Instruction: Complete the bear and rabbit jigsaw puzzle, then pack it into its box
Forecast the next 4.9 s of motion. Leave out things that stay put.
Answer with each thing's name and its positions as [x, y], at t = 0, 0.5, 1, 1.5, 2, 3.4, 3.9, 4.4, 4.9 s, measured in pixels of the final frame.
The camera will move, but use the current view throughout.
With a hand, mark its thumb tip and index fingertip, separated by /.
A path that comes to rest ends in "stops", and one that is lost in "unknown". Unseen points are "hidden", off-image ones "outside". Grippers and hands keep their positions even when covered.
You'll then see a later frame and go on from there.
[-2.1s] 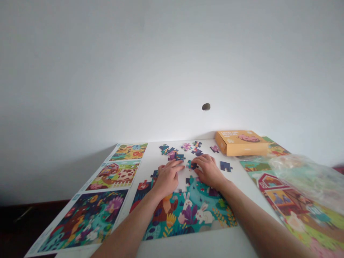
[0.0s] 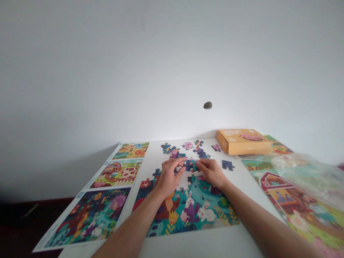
teal and navy puzzle piece: [190, 166] [185, 167] [183, 166] [184, 167] [183, 163] hidden hidden hidden hidden
navy puzzle piece with yellow marks: [182, 156] [182, 156] [182, 156] [182, 156] [182, 156] [182, 156] [187, 160] stops
purple and orange puzzle piece: [174, 153] [174, 153] [174, 153] [174, 153] [174, 153] [174, 153] [177, 157] [178, 160] [178, 162]
left hand: [184, 167]/[187, 159] [180, 163]/[183, 159] [179, 162]/[182, 161] [181, 163]/[184, 161] [180, 166]/[182, 156] [171, 170]/[180, 164] [177, 172]/[187, 167] [177, 168]/[181, 164] [180, 169]/[180, 162]
right hand: [196, 163]/[196, 172] [192, 174]/[192, 181] [192, 174]/[190, 172] [192, 174]/[191, 178] [193, 175]/[189, 171] [203, 162]/[204, 169] [204, 160]/[206, 168] [203, 161]/[204, 168] [190, 180]/[187, 167]

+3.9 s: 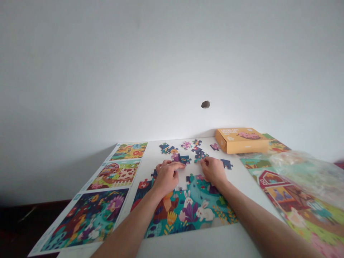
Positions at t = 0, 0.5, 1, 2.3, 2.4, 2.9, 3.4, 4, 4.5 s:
navy puzzle piece with turquoise patch: hidden hidden hidden [200, 154] [200, 154] [200, 158] [197, 159] [183, 164] [175, 161]
left hand: [175, 172]/[185, 167] [175, 168]/[179, 163] [178, 169]/[178, 162] [176, 166]/[171, 156] [176, 166]/[171, 156] [175, 166]/[171, 157] [179, 168]/[177, 155] [182, 168]/[179, 156] [174, 163]/[170, 154]
right hand: [203, 160]/[204, 167] [201, 160]/[203, 167] [188, 180]/[185, 166] [196, 166]/[196, 157] [196, 166]/[197, 157] [200, 163]/[200, 158] [196, 164]/[196, 155] [202, 157]/[200, 150] [202, 163]/[204, 151]

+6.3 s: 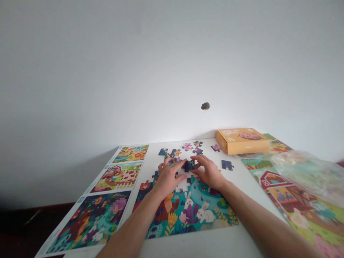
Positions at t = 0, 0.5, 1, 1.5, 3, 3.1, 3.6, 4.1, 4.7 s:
dark blue puzzle piece: [189, 166] [185, 165] [175, 162] [179, 162] [178, 161] [178, 161] [178, 161] [178, 161] hidden
dark indigo puzzle piece: hidden hidden hidden hidden hidden hidden hidden [211, 168] [189, 170]
navy puzzle piece with coral patch: [198, 151] [198, 151] [198, 151] [196, 157] hidden hidden hidden [196, 162] [196, 162]
left hand: [184, 175]/[185, 159] [181, 172]/[183, 159] [174, 167]/[173, 156] [172, 166]/[175, 161] [174, 168]/[177, 167] [174, 167]/[177, 167] [174, 167]/[177, 167] [173, 167]/[176, 167] [185, 171]/[186, 168]
right hand: [195, 171]/[191, 159] [197, 169]/[191, 158] [199, 165]/[201, 149] [198, 165]/[196, 154] [191, 178]/[184, 170] [194, 171]/[189, 163] [196, 171]/[188, 164] [216, 171]/[211, 163] [194, 174]/[188, 167]

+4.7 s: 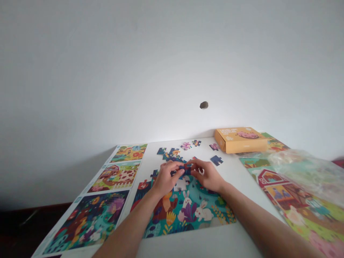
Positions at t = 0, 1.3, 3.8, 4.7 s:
dark indigo puzzle piece: [187, 169] [181, 182] [181, 185] [181, 185]
left hand: [183, 171]/[185, 167] [178, 176]/[175, 178] [169, 164]/[168, 155] [185, 145]/[185, 141]
right hand: [192, 173]/[187, 166] [185, 185]/[185, 183] unknown

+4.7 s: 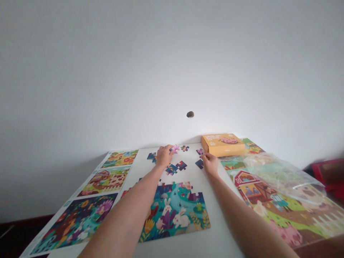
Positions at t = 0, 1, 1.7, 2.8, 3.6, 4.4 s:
light pink flower puzzle piece: [175, 149] [195, 184] [193, 169] [185, 166] stops
purple and pink flower puzzle piece: [200, 152] [200, 152] [200, 152] [198, 155] [192, 160] [185, 168]
left hand: [174, 151]/[174, 147] [183, 172]/[186, 173] [171, 167]/[174, 165] [178, 173]/[172, 167] [177, 172]/[173, 166] [184, 176]/[183, 161]

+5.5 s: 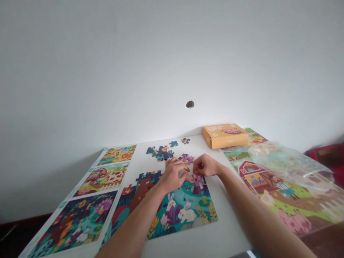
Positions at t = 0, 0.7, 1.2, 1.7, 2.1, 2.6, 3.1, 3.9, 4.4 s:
light pink flower puzzle piece: [187, 158] [187, 158] [187, 158] [189, 159] [193, 152] hidden hidden hidden hidden
purple and pink flower puzzle piece: [198, 174] [197, 156] [197, 154] hidden hidden hidden hidden hidden hidden
left hand: [185, 173]/[190, 173] [176, 164]/[172, 159] [178, 166]/[174, 157] [175, 163]/[173, 157] [174, 163]/[173, 160] [176, 163]/[171, 158] [172, 164]/[171, 156] [173, 162]/[170, 163] [171, 163]/[173, 156]
right hand: [198, 173]/[195, 174] [200, 154]/[198, 151] [202, 153]/[199, 149] [189, 165]/[187, 158] [193, 155]/[195, 154] [193, 157]/[192, 156] [187, 166]/[184, 162] [188, 164]/[185, 162] [183, 164]/[180, 153]

